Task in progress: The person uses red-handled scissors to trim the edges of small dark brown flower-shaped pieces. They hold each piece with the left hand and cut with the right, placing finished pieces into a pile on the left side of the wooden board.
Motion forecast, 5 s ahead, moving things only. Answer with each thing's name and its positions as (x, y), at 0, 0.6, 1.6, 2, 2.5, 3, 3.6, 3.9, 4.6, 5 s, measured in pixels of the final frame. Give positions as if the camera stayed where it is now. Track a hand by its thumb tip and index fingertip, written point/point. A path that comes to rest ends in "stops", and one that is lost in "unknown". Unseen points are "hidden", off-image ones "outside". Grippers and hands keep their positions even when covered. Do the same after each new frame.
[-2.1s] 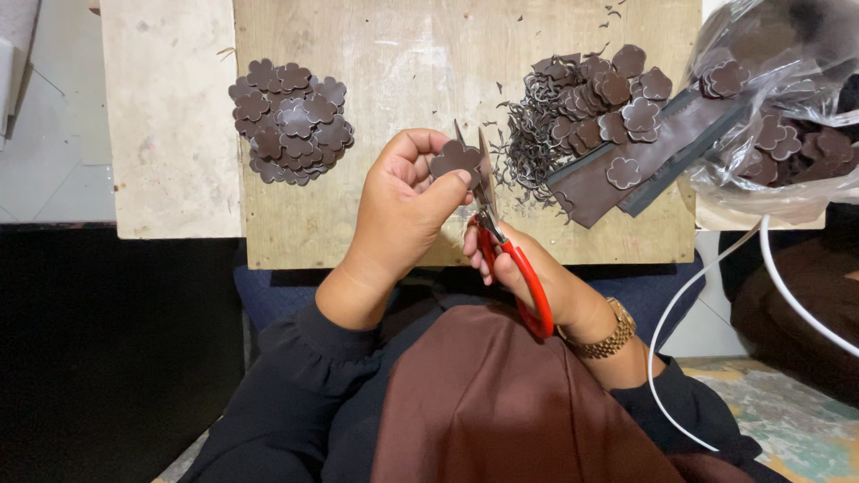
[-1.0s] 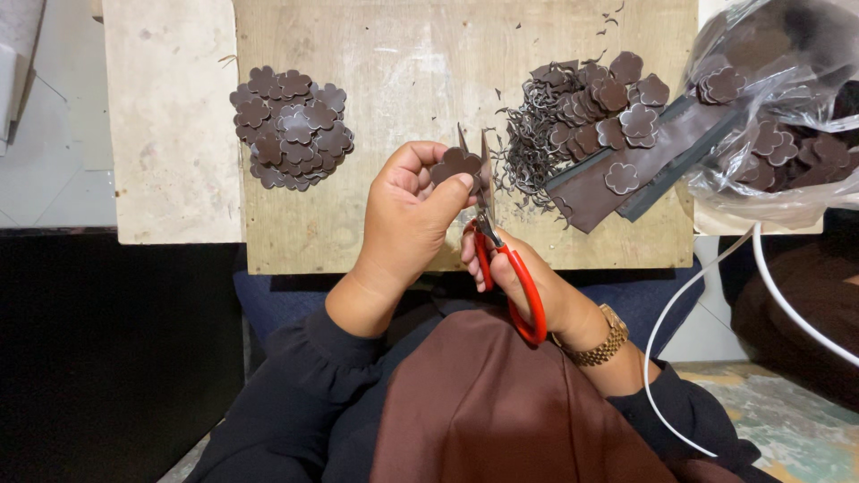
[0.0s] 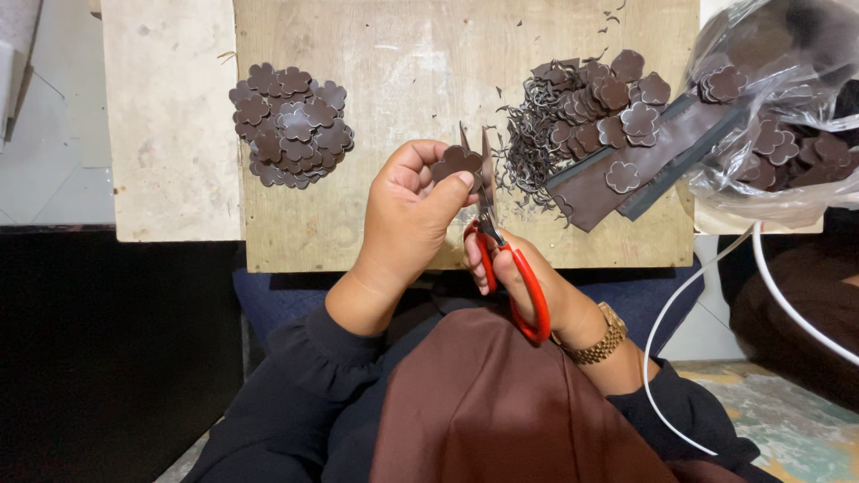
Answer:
left hand: (464, 174)/(460, 157) (461, 176)/(448, 155) (457, 179)/(432, 149) (458, 181)/(433, 156) (461, 183)/(434, 157) (462, 185)/(438, 161) (469, 188)/(461, 180) (467, 183)/(463, 177) (459, 183)/(452, 178) (464, 187)/(456, 185)
right hand: (502, 253)/(470, 264) (502, 254)/(483, 268) (499, 262)/(478, 266) (501, 256)/(479, 265) (499, 258)/(478, 265) (504, 263)/(479, 265) (510, 269)/(463, 237) (520, 274)/(474, 264) (507, 264)/(484, 265) (513, 271)/(479, 266)

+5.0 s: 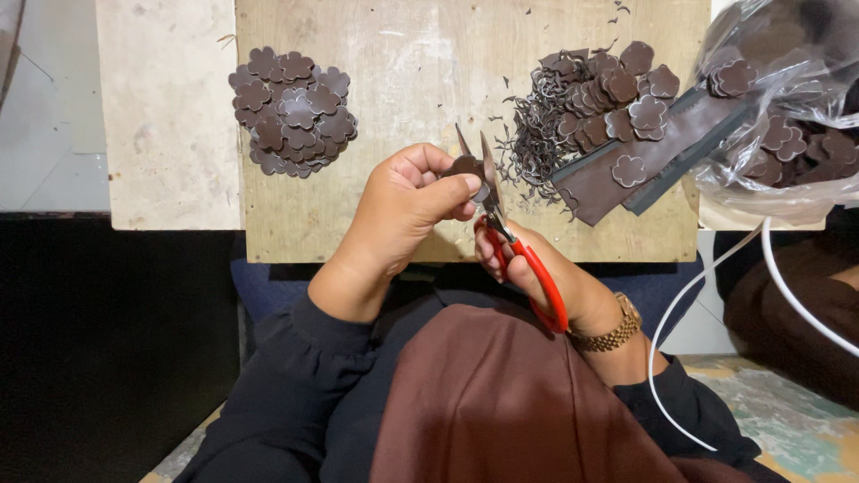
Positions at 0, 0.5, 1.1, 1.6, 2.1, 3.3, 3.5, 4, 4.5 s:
dark brown flower-shaped piece: (466, 176) (477, 177) (473, 177) (482, 182) (477, 179) (456, 175) (452, 174) (442, 165) (446, 172)
left hand: (470, 179)/(462, 177) (474, 179)/(478, 174) (472, 178)/(469, 174) (476, 181)/(478, 181) (476, 178)/(474, 177) (458, 165)/(462, 167) (455, 166)/(456, 166) (452, 164)/(447, 159) (457, 175)/(450, 170)
right hand: (521, 265)/(484, 260) (524, 265)/(469, 250) (518, 253)/(486, 259) (522, 250)/(472, 229) (512, 238)/(487, 251) (495, 241)/(485, 257) (494, 242)/(486, 258) (487, 240)/(483, 258) (493, 244)/(483, 260)

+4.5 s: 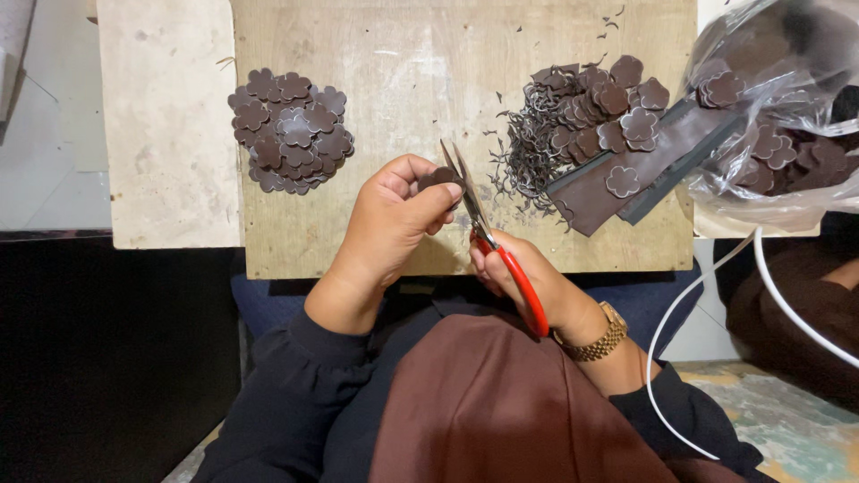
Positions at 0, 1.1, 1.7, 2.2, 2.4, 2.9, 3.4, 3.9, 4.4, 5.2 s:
dark brown flower-shaped piece: (442, 186) (458, 164) (460, 173) stops
left hand: (453, 189)/(446, 184) (458, 172)/(466, 178) (462, 179)/(468, 186) (458, 180)/(464, 186) (459, 182)/(468, 186) (458, 184)/(466, 186) (458, 184)/(464, 182) (459, 190)/(457, 202) (451, 185)/(456, 193) (453, 187)/(456, 195)

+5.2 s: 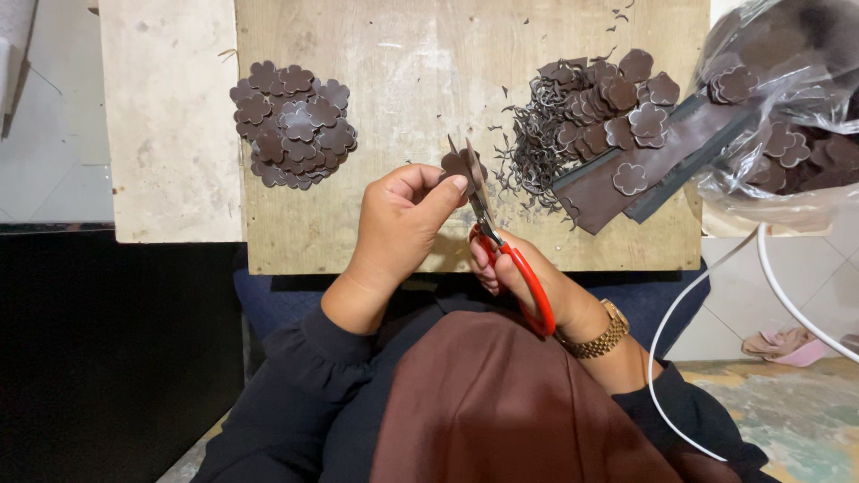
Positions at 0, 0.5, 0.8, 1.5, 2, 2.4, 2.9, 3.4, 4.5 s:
dark brown flower-shaped piece: (463, 170) (458, 174) (461, 179) (462, 182) (459, 176) (461, 186) (457, 184) (459, 192) (475, 198)
left hand: (457, 183)/(460, 192) (453, 182)/(453, 179) (458, 185)/(454, 180) (459, 188)/(459, 182) (463, 185)/(463, 179) (462, 194)/(457, 189) (458, 192)/(452, 184) (464, 197)/(456, 189) (473, 204)/(471, 199)
right hand: (501, 258)/(482, 269) (496, 260)/(477, 268) (500, 269)/(467, 260) (513, 276)/(465, 265) (510, 266)/(474, 262) (506, 278)/(475, 265) (513, 271)/(483, 270) (515, 278)/(482, 270) (520, 275)/(472, 263)

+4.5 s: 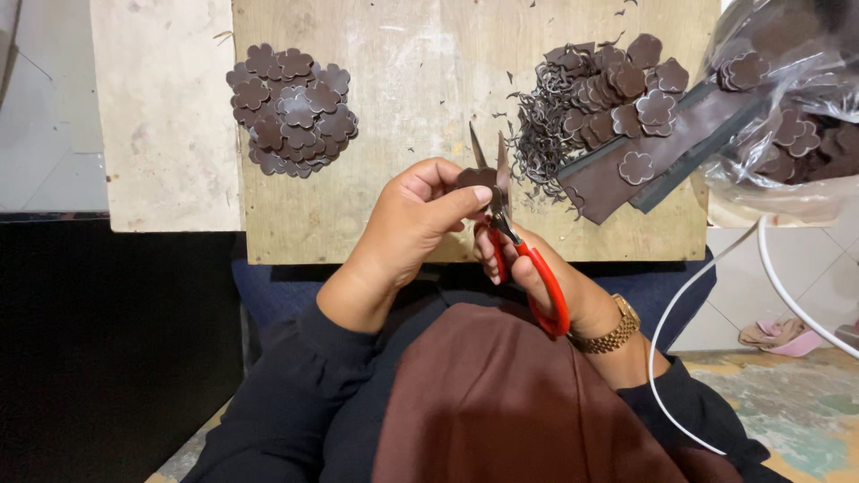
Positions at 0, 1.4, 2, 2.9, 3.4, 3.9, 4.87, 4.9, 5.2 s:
red-handled scissors: (507, 231) (510, 221) (503, 222) (491, 221) (487, 221) (486, 223) (504, 192) (504, 190) (509, 172)
dark brown flower-shaped piece: (479, 186) (491, 178) (480, 180) (461, 177) (446, 170) (441, 164) (425, 152) (426, 153) (443, 156)
left hand: (477, 192)/(475, 188) (487, 178)/(479, 183) (475, 177)/(465, 177) (455, 168)/(449, 171) (451, 169)/(447, 164) (444, 160)/(448, 154) (432, 158)/(436, 135) (433, 158)/(437, 134) (447, 166)/(447, 140)
right hand: (525, 265)/(476, 253) (517, 246)/(481, 236) (507, 241)/(485, 253) (497, 235)/(488, 260) (490, 233)/(486, 261) (484, 248)/(473, 254) (487, 225)/(477, 208) (489, 223)/(474, 210) (496, 210)/(476, 200)

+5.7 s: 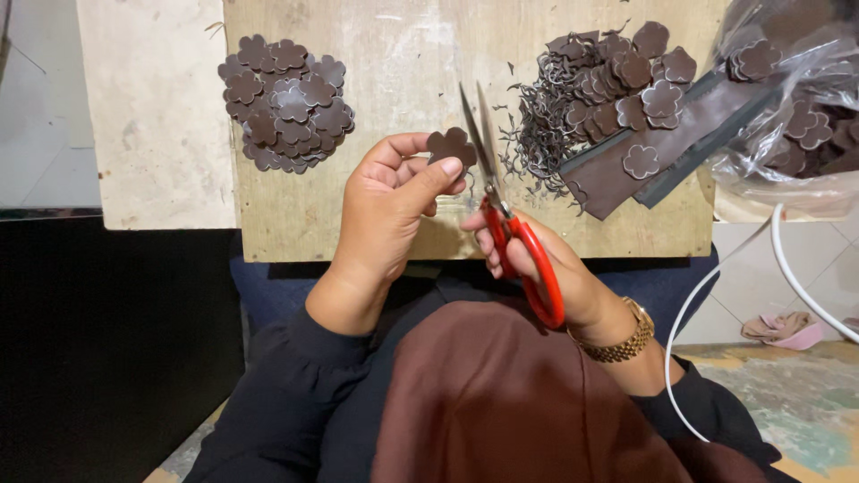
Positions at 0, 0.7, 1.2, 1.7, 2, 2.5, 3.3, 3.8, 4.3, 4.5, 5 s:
red-handled scissors: (499, 207) (487, 218) (488, 218) (489, 221) (486, 226) (485, 226) (486, 226) (486, 224) (489, 224) stops
dark brown flower-shaped piece: (451, 150) (444, 151) (448, 153) (448, 154) (448, 156) (448, 155) (452, 159) (457, 161) (459, 163) (460, 166) (464, 179)
left hand: (448, 164)/(437, 143) (442, 163)/(429, 165) (447, 166)/(434, 170) (448, 167)/(433, 170) (445, 169)/(431, 170) (446, 166)/(429, 168) (452, 171)/(433, 172) (459, 174)/(441, 174) (458, 172)/(446, 166) (462, 176)/(453, 165) (463, 180)/(457, 181)
right hand: (514, 244)/(471, 223) (512, 257)/(462, 237) (510, 256)/(469, 249) (502, 247)/(478, 260) (500, 250)/(480, 265) (495, 250)/(479, 264) (497, 248)/(476, 260) (509, 262)/(472, 256) (515, 270)/(467, 253) (513, 273)/(466, 251) (532, 272)/(466, 252)

